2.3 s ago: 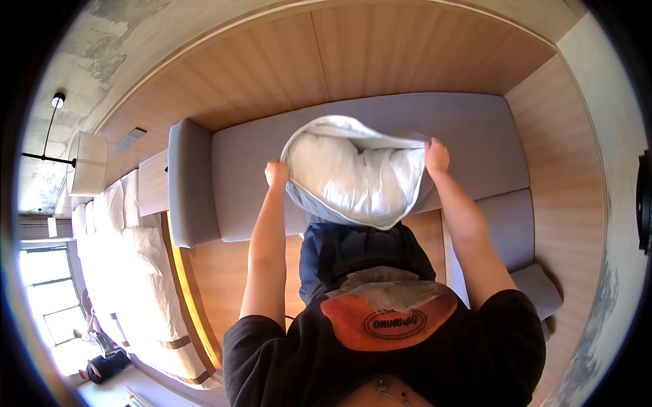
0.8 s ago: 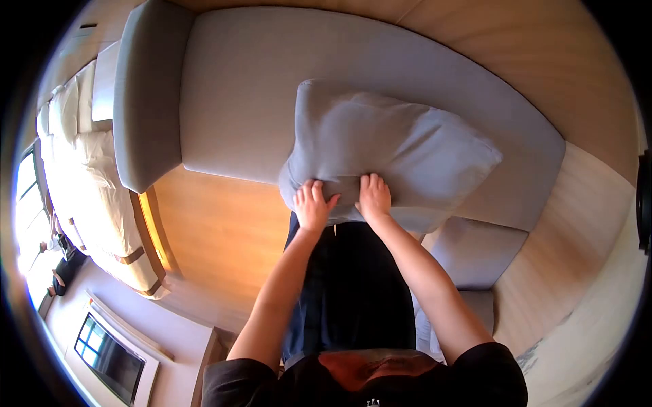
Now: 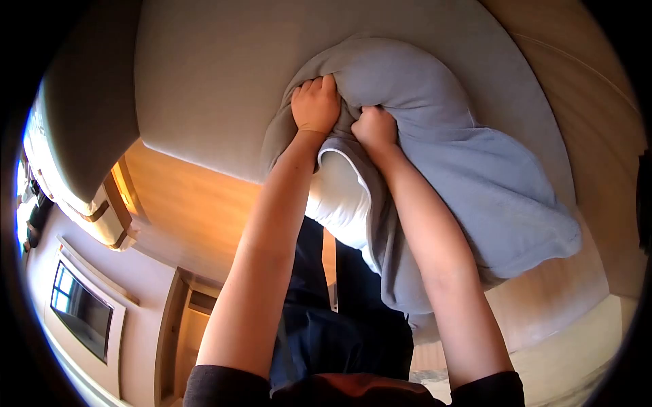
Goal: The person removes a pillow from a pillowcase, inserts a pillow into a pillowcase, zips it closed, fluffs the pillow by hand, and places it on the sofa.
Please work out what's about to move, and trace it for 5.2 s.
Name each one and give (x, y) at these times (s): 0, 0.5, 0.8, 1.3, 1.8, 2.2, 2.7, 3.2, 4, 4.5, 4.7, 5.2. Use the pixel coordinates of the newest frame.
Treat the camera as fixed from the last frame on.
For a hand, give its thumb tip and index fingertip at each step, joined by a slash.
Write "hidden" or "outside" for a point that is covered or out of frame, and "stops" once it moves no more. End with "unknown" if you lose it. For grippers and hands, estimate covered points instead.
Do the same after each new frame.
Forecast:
gray zippered pillowcase: (423, 163) (411, 201) (423, 175) (409, 172) (395, 201) (404, 210) (367, 201) (367, 184) (428, 146) (499, 168) (528, 133) (535, 137)
white pillow insert: (338, 201) (363, 266) (347, 235) (369, 243) (351, 267) (336, 266) (310, 264) (314, 261) (357, 199) (392, 198) (403, 186) (410, 162)
left hand: (332, 89)/(329, 88) (392, 204)/(392, 178) (340, 122)/(334, 119) (361, 151)/(354, 144) (364, 197)/(355, 192) (359, 172)/(336, 142) (299, 77)/(282, 50) (262, 201)/(237, 184) (393, 184)/(403, 152) (413, 164)/(435, 125) (458, 145)/(435, 53) (493, 105)/(440, 16)
right hand: (361, 122)/(360, 112) (397, 202)/(397, 188) (370, 145)/(369, 140) (380, 166)/(382, 163) (393, 217)/(391, 210) (416, 177)/(450, 158) (417, 165)/(438, 151) (330, 232)/(317, 209) (445, 169)/(446, 150) (572, 126)/(586, 105) (551, 44)/(537, 12) unknown

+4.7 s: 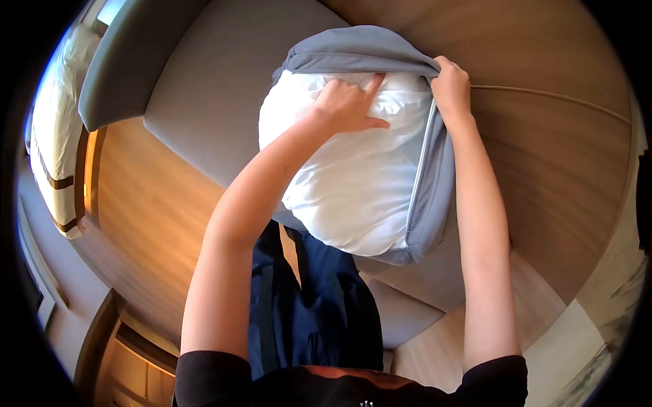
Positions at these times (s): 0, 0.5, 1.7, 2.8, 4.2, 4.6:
gray zippered pillowcase: (433, 132) (439, 135) (414, 134) (419, 131) (372, 158) (375, 156)
white pillow insert: (348, 161) (354, 152) (332, 163) (330, 140) (300, 207) (290, 178)
left hand: (383, 130)/(374, 84) (406, 113)/(381, 68) (382, 128)/(382, 90) (402, 67)/(394, 49) (328, 139)/(322, 135) (270, 122)/(259, 101)
right hand: (442, 75)/(435, 60) (437, 46)/(432, 32) (383, 66)/(390, 56) (400, 65)/(397, 62) (307, 222)/(308, 209) (338, 273)/(358, 271)

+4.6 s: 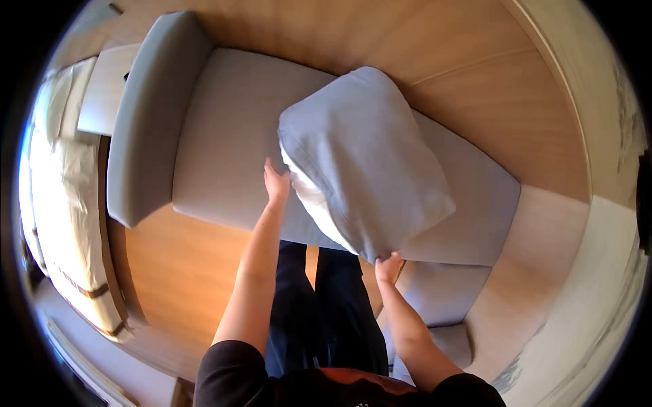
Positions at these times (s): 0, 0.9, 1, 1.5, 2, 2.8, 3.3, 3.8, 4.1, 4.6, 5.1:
gray zippered pillowcase: (367, 161) (390, 243) (382, 254) (387, 217) (382, 231) (396, 268) (369, 283) (366, 268) (366, 264) (373, 265) (374, 266)
white pillow insert: (314, 203) (388, 245) (385, 249) (381, 161) (372, 214) (404, 271) (382, 287) (380, 272) (379, 269) (385, 270) (385, 272)
left hand: (285, 168)/(270, 156) (303, 185)/(266, 159) (292, 196)/(255, 186) (328, 226)/(328, 198) (324, 284)/(318, 270) (311, 266)/(331, 255) (285, 289)/(300, 285) (272, 240)/(259, 224) (271, 248)/(263, 237) (283, 258)/(278, 245) (283, 260)/(277, 247)
right hand: (379, 258)/(394, 249) (488, 257)/(489, 252) (490, 250)/(493, 244) (404, 245)/(414, 227) (378, 246)/(376, 209) (385, 305)/(387, 290) (315, 271)/(312, 271) (286, 268)/(280, 255) (279, 248)/(286, 242) (288, 250)/(293, 249) (289, 248)/(290, 253)

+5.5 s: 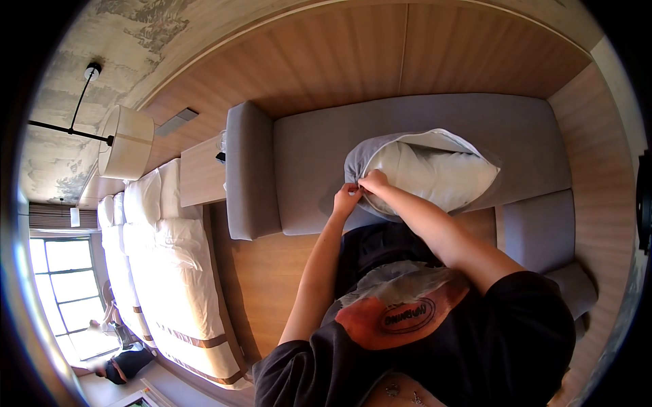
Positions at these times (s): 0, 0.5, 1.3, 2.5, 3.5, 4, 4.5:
gray zippered pillowcase: (420, 175) (417, 175) (422, 166) (424, 163) (417, 164) (422, 163) (422, 156)
white pillow insert: (428, 176) (429, 177) (436, 170) (437, 168) (425, 162) (431, 171) (430, 158)
left hand: (362, 190)/(355, 188) (359, 180)/(344, 181) (366, 168)/(358, 180) (363, 162)/(357, 174) (371, 180)/(371, 170) (378, 201)/(380, 192) (368, 170)/(369, 169)
right hand: (362, 183)/(366, 186) (363, 191)/(366, 195) (372, 182)/(372, 184) (376, 177)/(378, 178) (409, 180)/(408, 167) (414, 197)/(412, 185) (424, 187)/(412, 167)

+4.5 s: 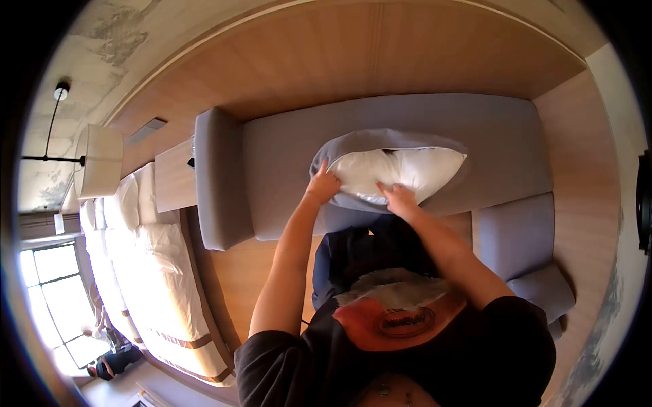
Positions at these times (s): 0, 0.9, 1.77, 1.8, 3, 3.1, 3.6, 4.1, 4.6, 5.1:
gray zippered pillowcase: (389, 171) (381, 181) (378, 186) (378, 185) (378, 187) (378, 187) (383, 189) stops
white pillow insert: (397, 173) (392, 187) (394, 197) (394, 197) (397, 195) (397, 195) (396, 197) (404, 194) stops
left hand: (331, 186)/(332, 184) (327, 218)/(320, 214) (335, 228)/(334, 223) (335, 227)/(335, 221) (323, 207)/(318, 209) (323, 206)/(318, 208) (320, 197)/(313, 205) (329, 198)/(326, 204) (321, 196)/(320, 203) (321, 195)/(317, 200)
right hand: (391, 203)/(379, 183) (361, 215)/(333, 208) (345, 213)/(343, 212) (345, 210)/(341, 210) (329, 198)/(332, 194) (331, 198)/(334, 195) (325, 199)/(328, 199) (334, 206)/(332, 206) (335, 203)/(334, 201) (340, 202)/(338, 201)

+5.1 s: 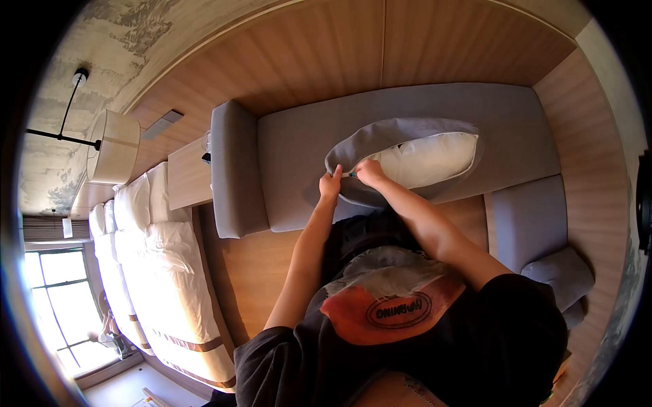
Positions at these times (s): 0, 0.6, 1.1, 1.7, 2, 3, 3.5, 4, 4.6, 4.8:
white pillow insert: (422, 160) (422, 158) (425, 157) (409, 152) (419, 149) (438, 138) (430, 137) (431, 137) (431, 151) (434, 154)
left hand: (340, 165)/(336, 174) (337, 162)/(333, 172) (334, 161)/(329, 174) (330, 171)/(313, 168) (361, 156)/(358, 145) (382, 173)/(379, 175) (366, 184)/(358, 175) (351, 190)/(343, 180) (350, 197)/(348, 196) (361, 199)/(354, 195)
right hand: (359, 172)/(356, 172) (360, 168)/(358, 168) (365, 167)/(362, 167) (403, 166)/(404, 166) (399, 181)/(404, 172) (396, 177)/(393, 162) (375, 176)/(376, 173) (374, 170)/(376, 166) (356, 189)/(359, 186) (364, 189)/(366, 188)

